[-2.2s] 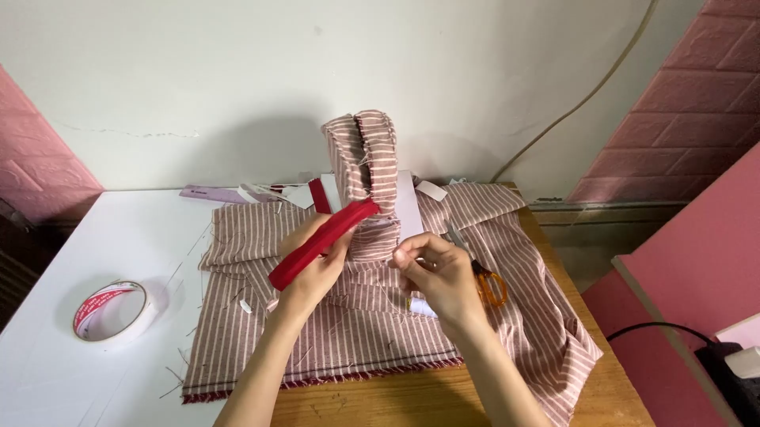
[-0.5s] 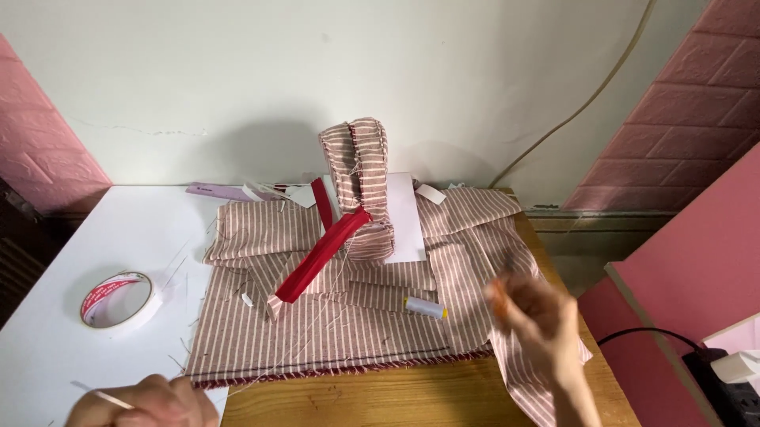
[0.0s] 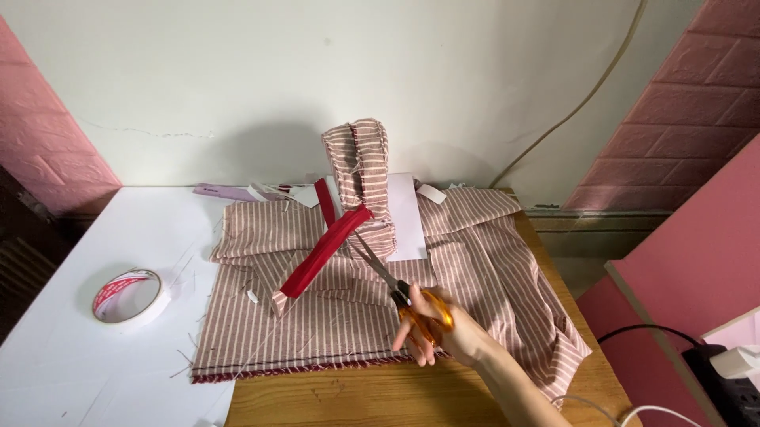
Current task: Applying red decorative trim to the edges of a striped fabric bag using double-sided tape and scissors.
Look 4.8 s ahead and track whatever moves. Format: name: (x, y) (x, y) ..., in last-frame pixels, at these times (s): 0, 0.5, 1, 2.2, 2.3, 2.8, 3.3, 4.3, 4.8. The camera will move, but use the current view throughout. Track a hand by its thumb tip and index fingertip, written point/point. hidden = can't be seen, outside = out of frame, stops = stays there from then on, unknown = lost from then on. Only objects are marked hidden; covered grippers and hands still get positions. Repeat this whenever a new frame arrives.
red trim strip: (325, 249) (325, 249) (325, 249) (423, 326) (432, 325) (573, 77) (343, 20) (373, 48) (345, 123)
orange-handled scissors: (405, 293) (430, 327) (481, 280) (478, 290) stops
right hand: (414, 286)/(414, 351) (421, 335)/(446, 366) (493, 285)/(502, 301) (381, 245)/(368, 243) (403, 261)/(387, 255) (483, 72)/(472, 55) outside outside (347, 58)/(347, 9)

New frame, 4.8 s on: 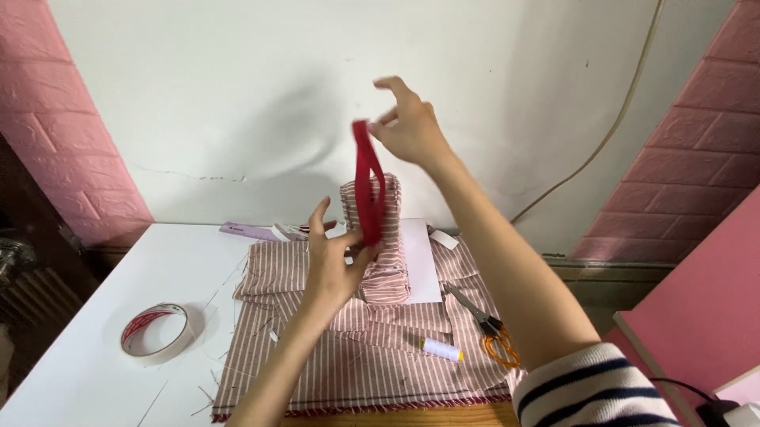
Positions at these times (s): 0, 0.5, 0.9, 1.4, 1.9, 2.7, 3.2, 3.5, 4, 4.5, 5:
striped fabric bag: (380, 237) (378, 245) (380, 251) (382, 244) (383, 240) (397, 241) stops
red trim strip: (366, 178) (359, 196) (376, 197) (391, 205) (399, 200) (419, 219) (434, 218) (432, 220) (429, 219) (424, 219) (419, 220)
left hand: (380, 250)/(374, 244) (361, 221)/(358, 217) (379, 213)/(370, 201) (381, 281)/(370, 252) (363, 255)/(376, 241) (373, 257)/(379, 201) (392, 266)/(387, 266) (393, 264)/(385, 269) (385, 260)/(381, 274) (404, 279)/(391, 278) (405, 269)/(393, 273)
right hand: (372, 126)/(374, 88) (378, 212)/(384, 189) (380, 218)/(394, 198) (383, 248)/(397, 241) (390, 235)/(405, 237) (399, 273)/(401, 261) (408, 264)/(411, 256) (400, 274)/(409, 262) (406, 262)/(406, 256) (411, 249)/(421, 265) (401, 250)/(415, 268)

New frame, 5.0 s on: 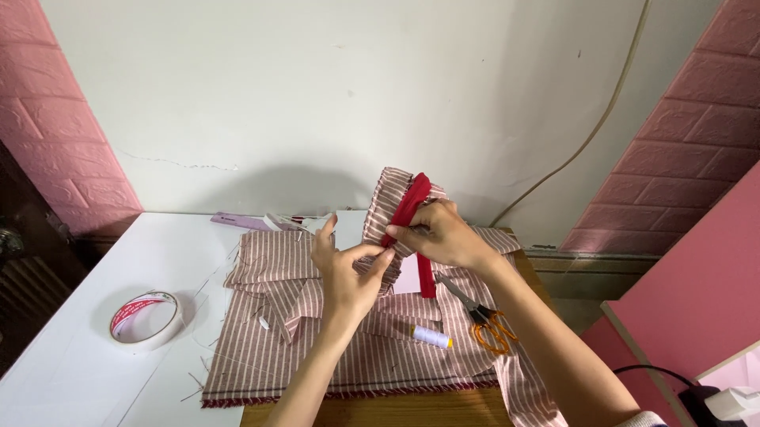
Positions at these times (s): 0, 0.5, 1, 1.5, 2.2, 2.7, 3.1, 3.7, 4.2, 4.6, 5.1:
red trim strip: (410, 205) (405, 206) (410, 205) (413, 203) (406, 198) (407, 196) (406, 195) (405, 192) (411, 181) (418, 171) (391, 186)
left hand: (395, 252)/(384, 257) (383, 254)/(377, 256) (389, 259)/(385, 258) (396, 255)/(388, 257) (377, 245)/(364, 235) (378, 245)/(363, 237) (377, 246)/(362, 238) (390, 253)/(382, 252) (398, 263)/(390, 268) (411, 286)/(413, 286) (378, 209)/(369, 162)
right hand: (392, 233)/(405, 251) (384, 234)/(398, 247) (390, 237)/(400, 242) (391, 241)/(396, 236) (388, 250)/(396, 235) (394, 235)/(396, 226) (394, 229)/(397, 221) (396, 215)/(403, 209) (407, 185)/(409, 184) (426, 170)/(417, 181) (402, 188)/(385, 180)

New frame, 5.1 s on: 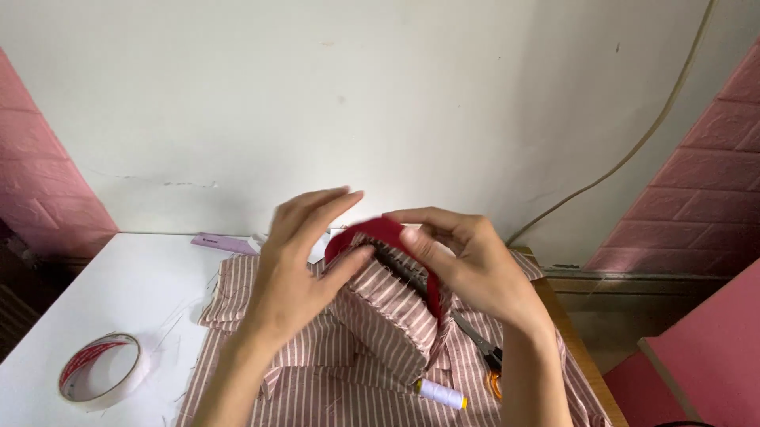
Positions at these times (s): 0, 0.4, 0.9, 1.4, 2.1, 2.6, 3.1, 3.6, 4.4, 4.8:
striped fabric bag: (389, 304) (387, 304) (382, 304) (387, 296) (424, 256) (430, 262) (437, 254) (451, 258) (433, 262) (438, 264)
red trim strip: (386, 231) (367, 242) (364, 248) (385, 241) (418, 248) (437, 257) (444, 257) (411, 263) (437, 336) (417, 310)
left hand: (371, 253)/(358, 196) (319, 232)/(334, 218) (333, 246)/(339, 242) (334, 257)/(357, 230) (360, 295)/(352, 224) (387, 310)/(368, 284) (363, 365)/(350, 312) (271, 316)/(280, 315) (366, 265)/(359, 258) (372, 275)/(380, 265)
right hand: (399, 236)/(379, 221) (386, 300)/(378, 222) (375, 344)/(400, 274) (381, 305)/(390, 249) (501, 281)/(484, 238) (515, 276)/(493, 233) (547, 268)/(536, 222) (561, 280)/(551, 234) (503, 288)/(495, 247) (496, 284)/(480, 256)

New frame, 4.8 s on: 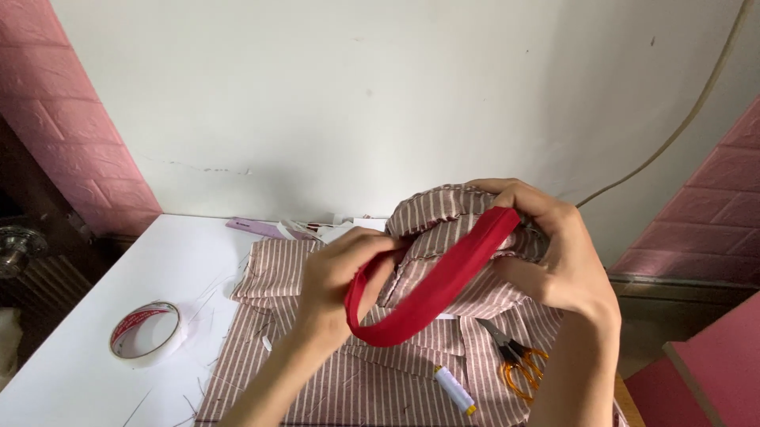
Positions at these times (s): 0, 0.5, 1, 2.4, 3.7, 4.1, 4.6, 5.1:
striped fabric bag: (455, 249) (449, 272) (449, 273) (426, 282) stops
red trim strip: (433, 291) (414, 290) (408, 273) (452, 329) (412, 270) (407, 264) (434, 280) (418, 269)
left hand: (392, 258)/(400, 248) (380, 311)/(395, 288) (413, 329)/(396, 300) (390, 329)/(382, 299) (362, 295)/(371, 291) (373, 320)/(360, 311) (372, 306)/(370, 298) (353, 292)/(371, 287)
right hand: (510, 269)/(496, 241) (472, 271)/(438, 232) (483, 271)/(464, 255) (474, 268)/(463, 257) (463, 278)/(432, 250) (463, 280)/(443, 260) (463, 281)/(450, 258) (460, 283)/(441, 257)

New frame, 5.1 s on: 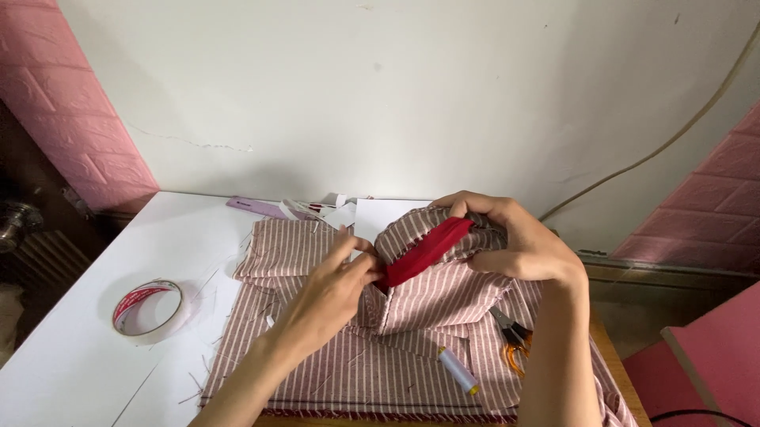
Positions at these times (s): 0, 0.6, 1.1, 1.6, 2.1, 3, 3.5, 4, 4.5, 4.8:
striped fabric bag: (435, 270) (435, 271) (437, 270) (438, 271) (442, 286) (450, 291) (419, 259) stops
red trim strip: (425, 253) (424, 242) (420, 241) (421, 216) (419, 249) (468, 231) (428, 220) (436, 222) stops
white thread spool with yellow ends: (457, 370) (457, 370) (457, 370) (457, 370) (457, 370) (457, 370) (457, 370) outside (363, 337) hidden
left hand: (357, 275)/(375, 270) (380, 287)/(374, 289) (398, 316)/(371, 290) (401, 259)/(394, 218) (420, 264)/(406, 241) (450, 286)/(458, 254) (360, 241)/(384, 213) outside (402, 335)/(371, 299) (436, 286)/(383, 222)
right hand: (470, 268)/(451, 241) (475, 267)/(451, 243) (465, 266)/(441, 226) (439, 264)/(435, 211) (459, 257)/(467, 265) (508, 283)/(505, 288) (427, 275)/(430, 251) (428, 278)/(441, 262) (456, 294)/(450, 272) (457, 286)/(456, 276)

